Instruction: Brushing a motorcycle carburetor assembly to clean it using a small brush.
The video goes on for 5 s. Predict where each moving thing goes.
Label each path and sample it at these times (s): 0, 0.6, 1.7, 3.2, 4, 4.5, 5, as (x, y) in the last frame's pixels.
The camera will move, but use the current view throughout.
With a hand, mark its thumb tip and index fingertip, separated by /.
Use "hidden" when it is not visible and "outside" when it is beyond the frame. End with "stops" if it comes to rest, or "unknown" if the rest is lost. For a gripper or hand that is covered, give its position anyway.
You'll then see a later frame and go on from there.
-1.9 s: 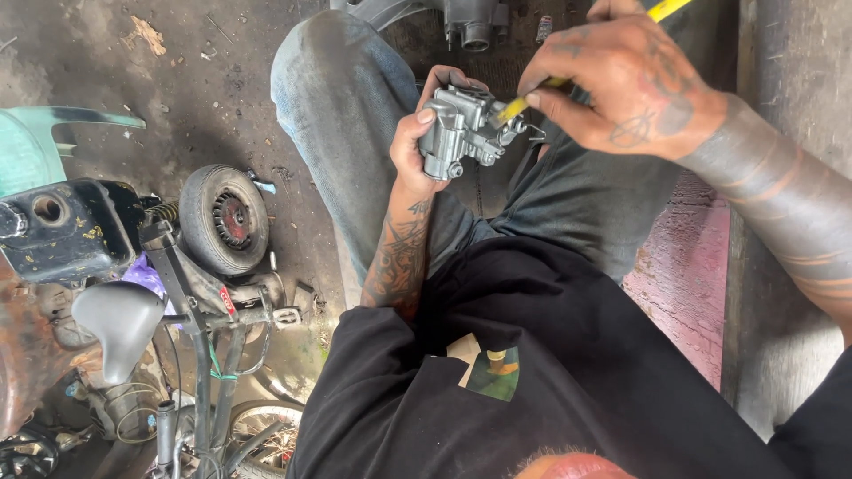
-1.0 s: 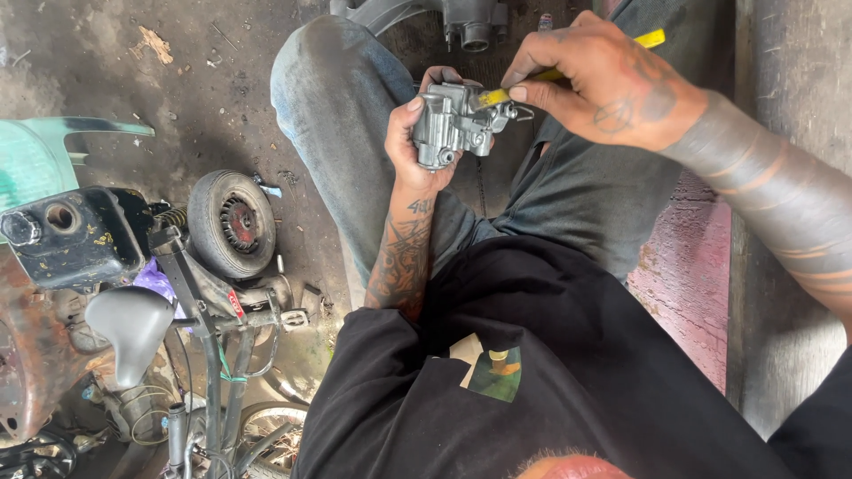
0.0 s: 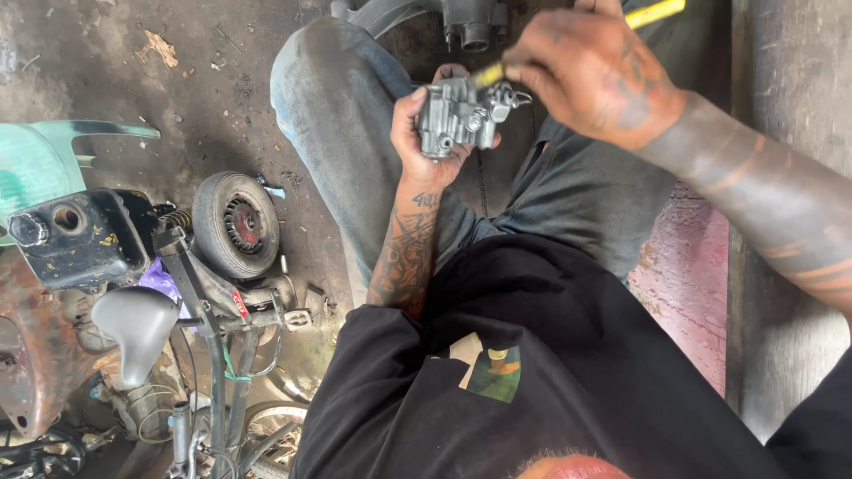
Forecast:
small yellow-handled brush: (575, 43) (549, 69) (558, 39) (551, 56) (573, 21) stops
left hand: (423, 90)/(469, 79) (408, 109)/(447, 80) (433, 131)/(436, 82) (440, 117)/(447, 79) (432, 118)/(460, 74) (428, 121)/(455, 66) (423, 119)/(456, 58)
right hand: (508, 68)/(516, 68) (493, 92)/(499, 85) (516, 78)/(520, 76) (529, 72)/(531, 63) (536, 43)/(548, 35) (541, 51)/(557, 39) (539, 46)/(561, 33)

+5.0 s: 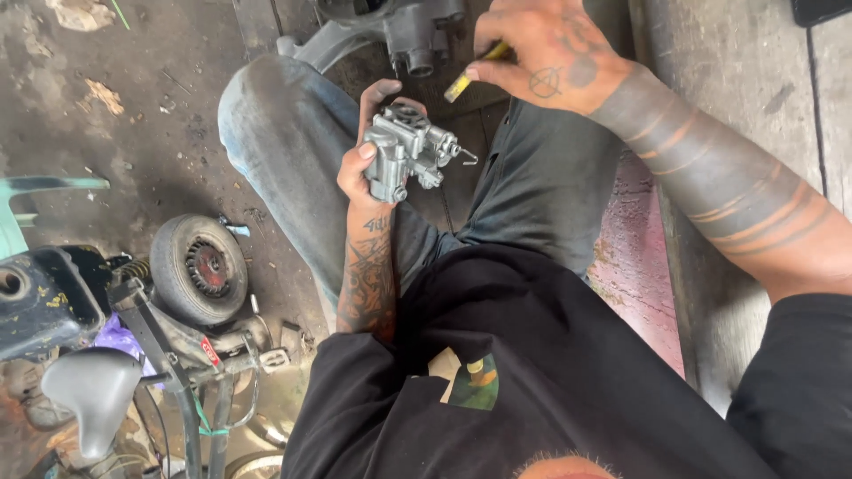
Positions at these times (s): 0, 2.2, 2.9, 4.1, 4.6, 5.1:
silver metal carburetor: (406, 149) (409, 146) (444, 141) (407, 140) (397, 134) (398, 144)
small yellow-handled brush: (502, 48) (490, 62) (495, 134) (496, 80) (501, 73) (500, 56)
left hand: (372, 147)/(397, 88) (450, 173)/(360, 158) (467, 159)/(429, 167) (453, 157)/(372, 169) (448, 148)/(369, 170) (451, 156)/(375, 198)
right hand: (472, 72)/(490, 59) (438, 106)/(467, 90) (453, 125)/(491, 151) (440, 106)/(458, 93) (441, 101)/(475, 86) (438, 78)/(465, 76)

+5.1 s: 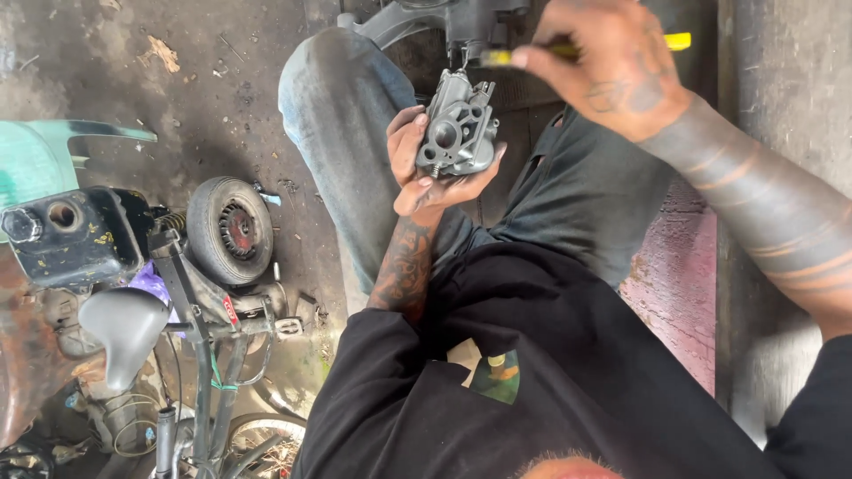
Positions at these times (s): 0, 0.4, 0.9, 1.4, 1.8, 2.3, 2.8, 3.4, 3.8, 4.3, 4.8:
silver metal carburetor: (457, 128) (431, 121) (432, 121) (460, 128) (426, 118) (478, 92) (489, 86) (496, 93) (499, 96) (508, 98) (496, 88)
small yellow-handled brush: (575, 51) (577, 45) (571, 40) (595, 49) (536, 104) (532, 94) (537, 53) outside (610, 9) (610, 11) (606, 21)
left hand: (505, 148)/(428, 179) (474, 143)/(382, 153) (464, 148)/(370, 132) (497, 153)/(409, 151) (476, 134)/(381, 155) (504, 96)/(462, 48) (449, 71)/(490, 34) (454, 77)/(492, 59) (463, 77)/(500, 64) (477, 84)/(497, 77) (519, 109)/(492, 91)
right hand: (507, 65)/(534, 67) (513, 66)/(534, 62) (520, 75)/(540, 62) (521, 84)/(542, 81) (516, 64)/(495, 97) (501, 117)/(490, 75) (497, 121)/(502, 47) (546, 17)/(555, 14) (549, 16)/(565, 18) (534, 22)/(557, 26) (534, 49)/(548, 52)

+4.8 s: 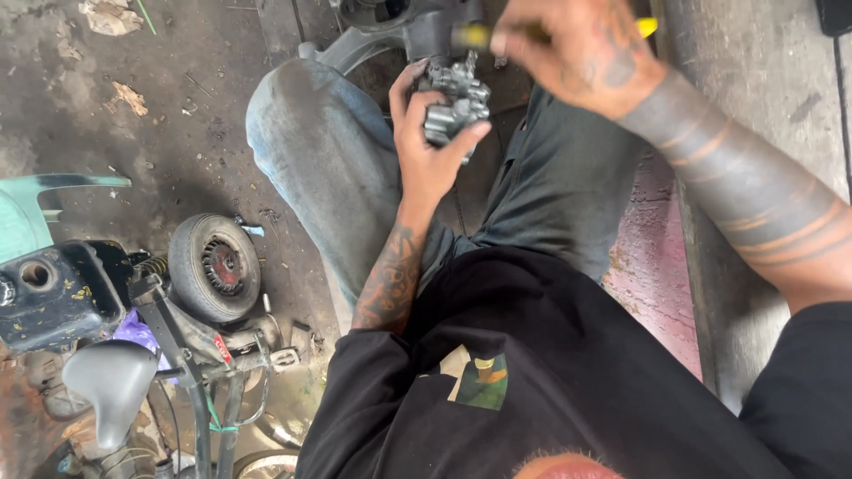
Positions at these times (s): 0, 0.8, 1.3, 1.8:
silver metal carburetor: (454, 104) (450, 114) (451, 114) (451, 127)
small yellow-handled brush: (549, 32) (504, 54) (512, 41) hidden
left hand: (479, 122)/(451, 107) (491, 133)/(444, 120) (490, 136)/(444, 128) (486, 142)/(441, 134)
right hand: (485, 64)/(499, 65) (501, 57)/(497, 45) (513, 62)/(512, 67) unknown

